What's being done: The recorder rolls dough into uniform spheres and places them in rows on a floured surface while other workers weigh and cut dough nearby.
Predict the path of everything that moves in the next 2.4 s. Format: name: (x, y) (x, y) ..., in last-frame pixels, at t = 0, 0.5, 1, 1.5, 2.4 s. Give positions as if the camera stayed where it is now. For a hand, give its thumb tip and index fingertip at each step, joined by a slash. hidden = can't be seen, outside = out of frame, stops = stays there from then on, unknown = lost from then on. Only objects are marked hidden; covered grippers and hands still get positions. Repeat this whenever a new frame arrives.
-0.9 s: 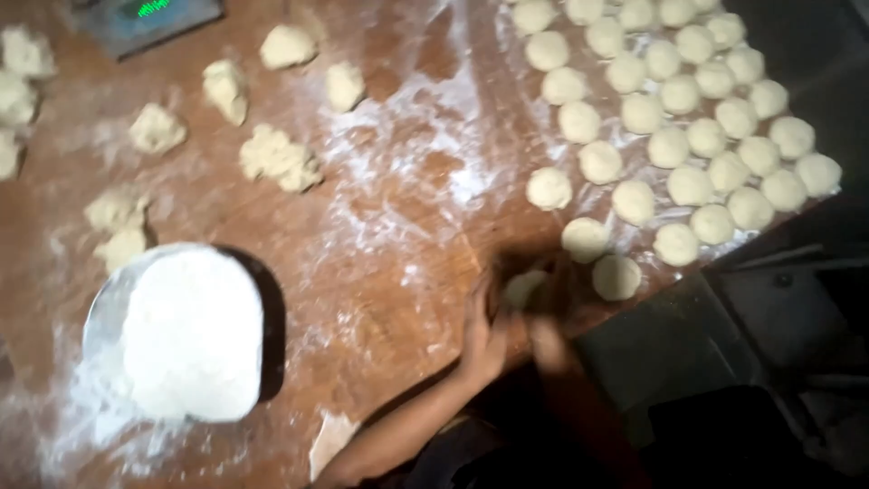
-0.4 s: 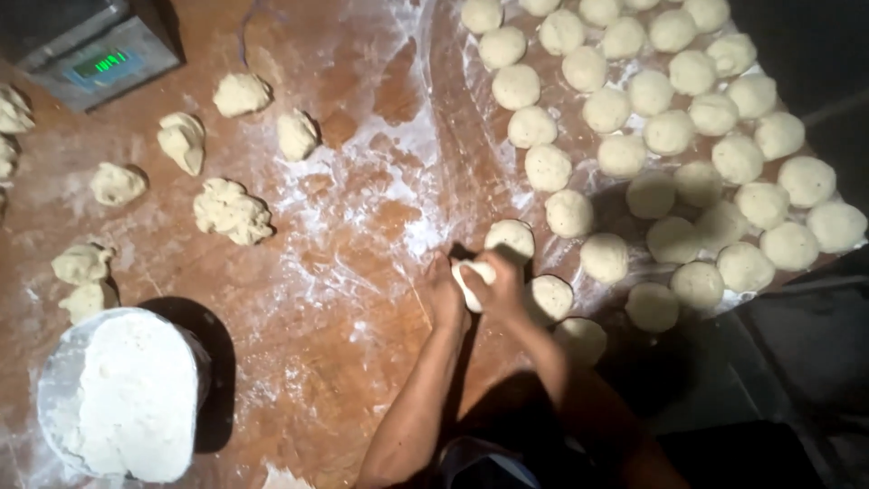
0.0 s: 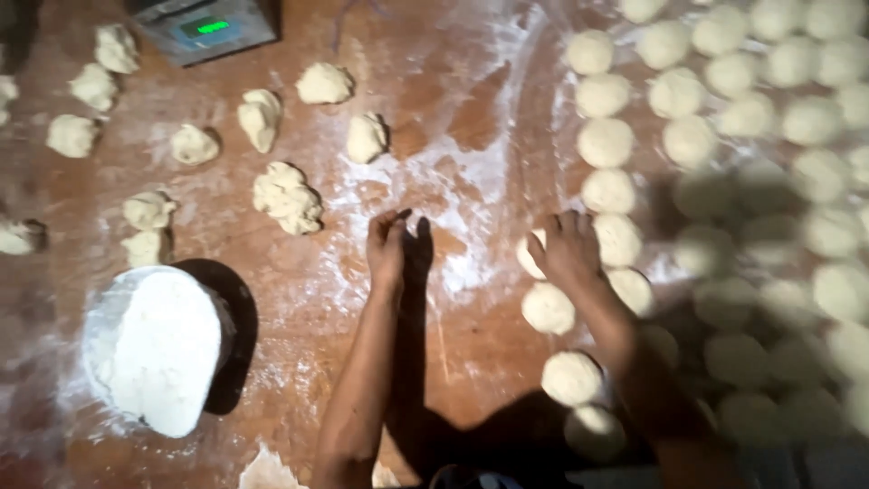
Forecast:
smooth round dough ball: (539, 253) (565, 260) stops
small lump of dough: (365, 137) (394, 158) (455, 375) (356, 437) (218, 456)
left hand: (399, 222)/(397, 214) (398, 149)/(381, 138) (471, 338)/(484, 355) (331, 389)/(355, 384) (247, 389)/(246, 342)
right hand: (529, 238)/(545, 220) (542, 314)/(546, 300) (484, 361)/(483, 333) (396, 368)/(399, 380) (219, 458)/(259, 390)

